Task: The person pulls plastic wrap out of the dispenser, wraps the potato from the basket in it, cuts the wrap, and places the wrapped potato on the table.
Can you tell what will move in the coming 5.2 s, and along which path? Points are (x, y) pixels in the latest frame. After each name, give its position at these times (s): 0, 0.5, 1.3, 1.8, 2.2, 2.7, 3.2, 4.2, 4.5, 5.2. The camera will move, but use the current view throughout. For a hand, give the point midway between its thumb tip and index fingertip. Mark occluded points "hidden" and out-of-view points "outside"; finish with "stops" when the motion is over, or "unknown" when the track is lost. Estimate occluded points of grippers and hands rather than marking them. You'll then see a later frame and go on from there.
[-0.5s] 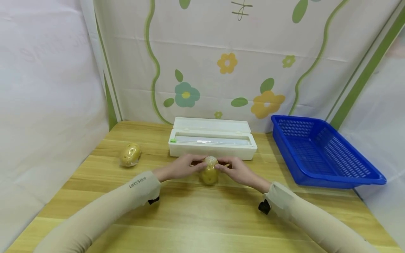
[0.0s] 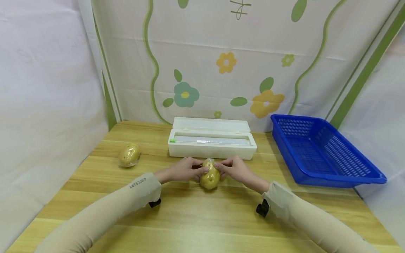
left hand: (209, 170) (211, 166) (212, 177) (212, 178) (213, 178) (212, 179) (212, 180) (210, 175) stops
right hand: (214, 167) (214, 164) (208, 177) (209, 176) (209, 176) (209, 178) (209, 177) (219, 173) (223, 173) (230, 174)

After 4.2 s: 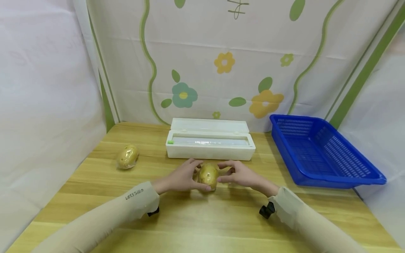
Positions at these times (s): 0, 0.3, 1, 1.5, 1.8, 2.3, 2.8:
plastic-wrapped yellow potato: (208, 175) (209, 176) (208, 176) (206, 176) (201, 163) (166, 142) (151, 149)
left hand: (208, 177) (210, 177) (210, 178) (208, 176) (202, 165) (168, 143) (151, 148)
right hand: (217, 174) (221, 174) (229, 176) (230, 176) (231, 176) (235, 174) (239, 168)

